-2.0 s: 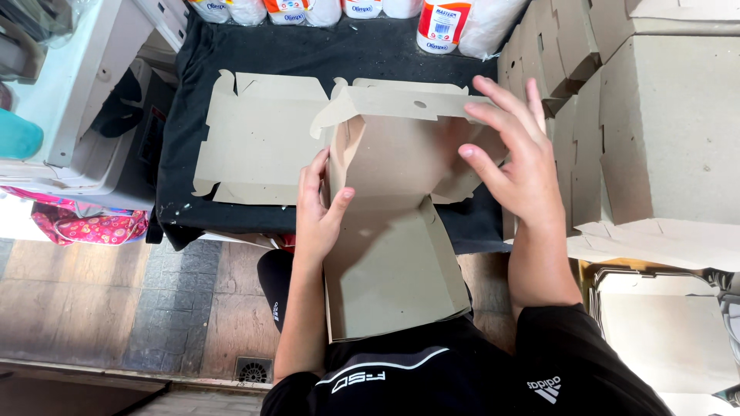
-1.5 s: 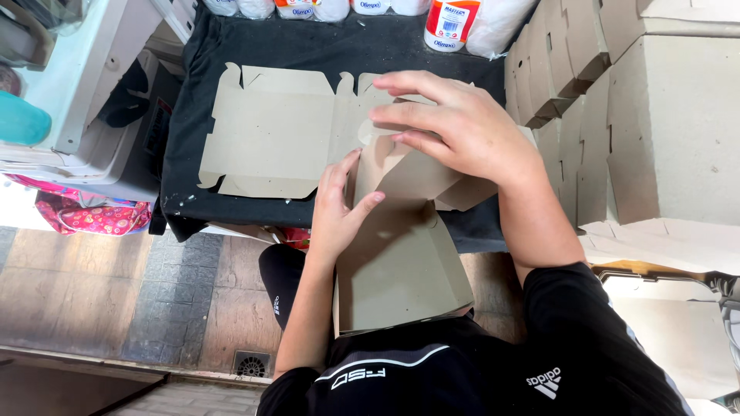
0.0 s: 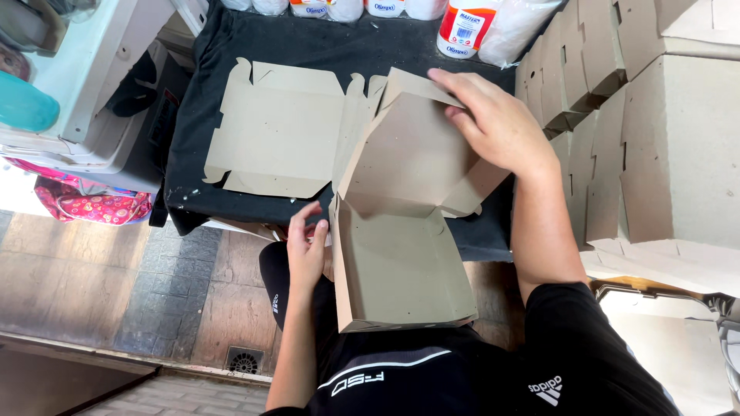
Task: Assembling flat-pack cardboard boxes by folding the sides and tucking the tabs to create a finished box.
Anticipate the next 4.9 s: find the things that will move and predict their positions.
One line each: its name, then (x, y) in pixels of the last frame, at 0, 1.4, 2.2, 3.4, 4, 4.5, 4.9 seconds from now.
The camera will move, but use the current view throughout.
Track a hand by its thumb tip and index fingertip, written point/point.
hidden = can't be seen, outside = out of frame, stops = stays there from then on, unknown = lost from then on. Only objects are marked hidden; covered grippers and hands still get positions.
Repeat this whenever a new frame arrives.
brown cardboard pizza box: (407, 208) (407, 164) (406, 162) (427, 162) (449, 168) (615, 196) outside
left hand: (321, 223)/(317, 204) (402, 205)/(380, 197) (429, 190)/(413, 160) (408, 202)/(395, 164) (392, 229)/(385, 226) (499, 219)/(514, 240) (638, 298)/(698, 189)
right hand: (457, 109)/(432, 74) (466, 152)/(462, 119) (471, 154)/(463, 125) (424, 221)/(423, 188) (537, 244)/(613, 203) (665, 346)/outside outside

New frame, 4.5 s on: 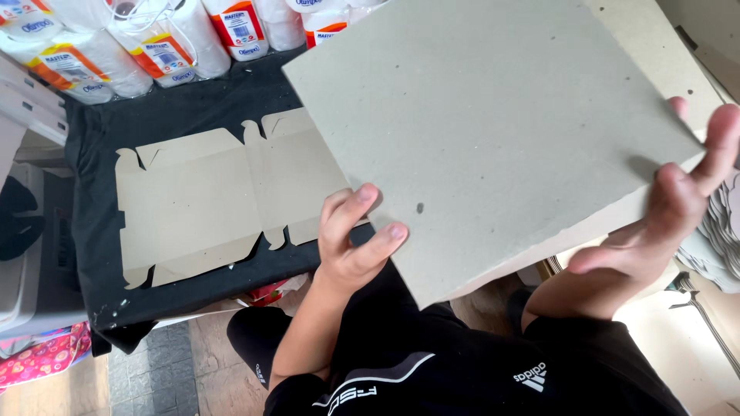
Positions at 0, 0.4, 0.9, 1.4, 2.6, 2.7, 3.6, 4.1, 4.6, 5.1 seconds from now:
brown cardboard pizza box: (491, 144) (648, 86) (667, 64) (510, 60) stops
brown cardboard pizza box: (257, 187) (257, 187) (257, 187) (257, 187) (256, 181) (256, 181) (255, 187) (256, 186) (258, 202) (257, 233)
left hand: (390, 210)/(399, 227) (528, 227)/(517, 123) (547, 169)/(559, 86) (531, 144)/(537, 83) (340, 235)/(338, 213) (341, 233)/(338, 216) (338, 228)/(341, 220) (336, 217)/(338, 216) (318, 249)/(319, 246) (294, 291)/(297, 289)
right hand: (564, 258)/(672, 174) (667, 186)/outside (677, 148)/outside (720, 154)/outside (397, 205)/(400, 173) (397, 206)/(402, 172) (383, 197)/(382, 192) (381, 188)/(382, 194) (391, 178)/(382, 181) (375, 157)/(359, 159)

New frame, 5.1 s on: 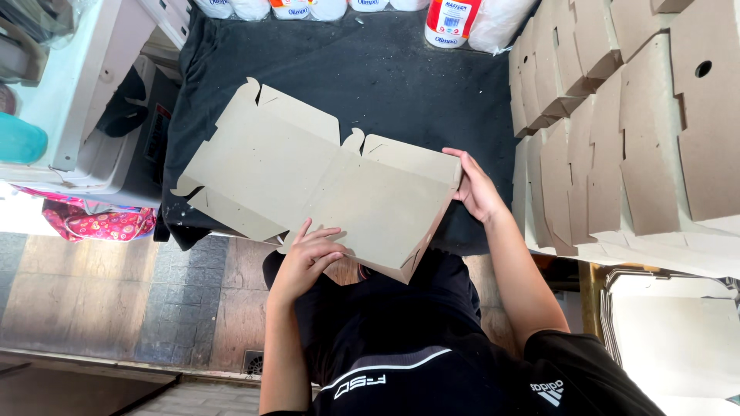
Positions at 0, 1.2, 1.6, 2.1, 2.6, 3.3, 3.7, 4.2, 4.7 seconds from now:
brown cardboard pizza box: (326, 188) (338, 172) (360, 170) (364, 159) (366, 148) (380, 157) (382, 154) stops
left hand: (344, 255)/(347, 254) (366, 227)/(371, 225) (413, 204)/(418, 199) (378, 238)/(377, 204) (318, 224)/(319, 215) (356, 215)/(353, 214) (354, 223)/(350, 221) (316, 256)/(317, 249) (290, 274)/(290, 246)
right hand: (464, 152)/(445, 148) (456, 182)/(447, 170) (416, 231)/(413, 195) (441, 191)/(426, 187) (430, 189)/(427, 173) (429, 182)/(404, 178) (440, 175)/(415, 173) (436, 171)/(421, 172) (434, 177)/(424, 180)

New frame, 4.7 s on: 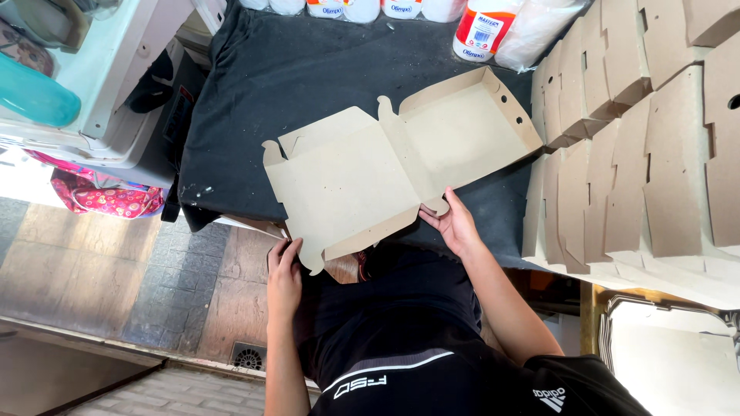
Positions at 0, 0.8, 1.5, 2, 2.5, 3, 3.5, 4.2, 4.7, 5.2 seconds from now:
brown cardboard pizza box: (407, 156) (402, 155) (402, 153) (404, 151) (405, 154) (409, 153) (422, 150) (422, 145) (418, 144) (413, 150)
left hand: (297, 267)/(300, 240) (340, 226)/(323, 211) (376, 215)/(371, 195) (386, 228)/(367, 203) (392, 215)/(400, 203) (404, 213)/(406, 203) (411, 213)/(418, 204) (424, 202)/(425, 184) (410, 193)/(407, 173) (368, 192)/(342, 178)
right hand: (449, 187)/(439, 189) (420, 211)/(412, 207) (393, 225)/(410, 205) (397, 215)/(390, 212) (397, 219)/(397, 214) (402, 219)/(399, 218) (406, 221)/(407, 218) (438, 210)/(439, 194) (440, 212)/(437, 197) (457, 203)/(468, 205)

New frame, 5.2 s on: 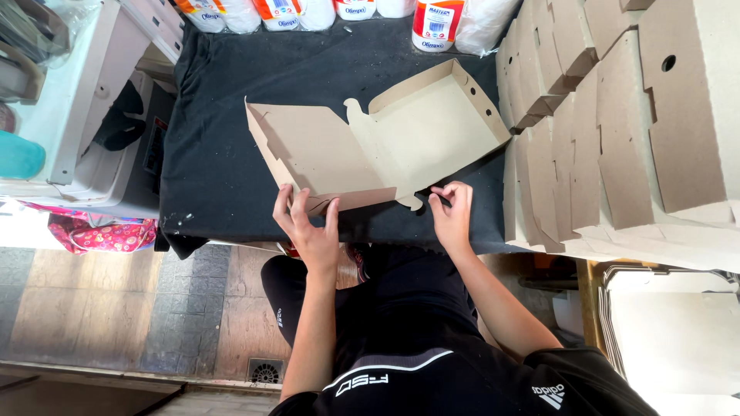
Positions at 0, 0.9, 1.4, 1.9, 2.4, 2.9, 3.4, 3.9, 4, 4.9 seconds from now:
brown cardboard pizza box: (379, 150) (381, 149) (386, 143) (412, 113) (416, 99) (423, 93) (426, 93) (420, 105) (420, 106) (426, 106)
left hand: (338, 199)/(308, 189) (365, 200)/(344, 189) (396, 192)/(390, 175) (432, 169)/(441, 148) (451, 147)/(472, 132) (456, 145)/(481, 131) (452, 150)/(475, 139) (435, 152)/(439, 134) (433, 152)/(438, 132) (441, 162)/(445, 147)
right hand: (435, 196)/(446, 196) (416, 194)/(431, 185) (423, 189)/(431, 182) (430, 182)/(437, 177) (447, 177)/(456, 177) (440, 176)/(447, 170) (428, 187)/(440, 180) (419, 194)/(437, 183) (422, 195)/(442, 182) (422, 199)/(425, 188)

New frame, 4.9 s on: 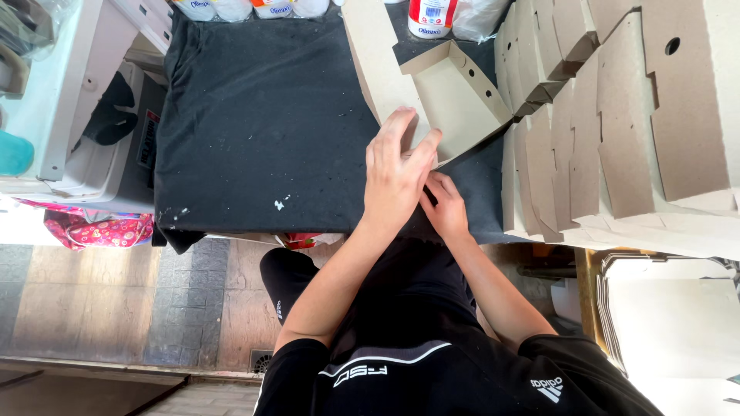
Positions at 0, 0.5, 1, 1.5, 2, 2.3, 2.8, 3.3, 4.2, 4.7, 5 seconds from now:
brown cardboard pizza box: (419, 92) (416, 90) (427, 82) (430, 80) (412, 96) (384, 123) (373, 134) (356, 146) (377, 167) (363, 164) (354, 166)
left hand: (433, 150)/(437, 134) (443, 148)/(445, 129) (465, 136)/(476, 123) (465, 130)/(485, 120) (446, 151)/(442, 131) (390, 169)/(373, 153) (322, 197)/(305, 199) (306, 218)/(295, 212) (305, 191)/(297, 181) (313, 188)/(308, 170) (289, 191)/(293, 182)
right hand: (417, 188)/(420, 177) (426, 187)/(428, 174) (430, 190)/(431, 180) (428, 191)/(431, 181) (433, 185)/(436, 171) (451, 171)/(462, 160) (432, 155)/(464, 133) (433, 165)/(433, 144) (443, 148)/(456, 127) (422, 142)/(436, 119) (417, 133)/(422, 120)

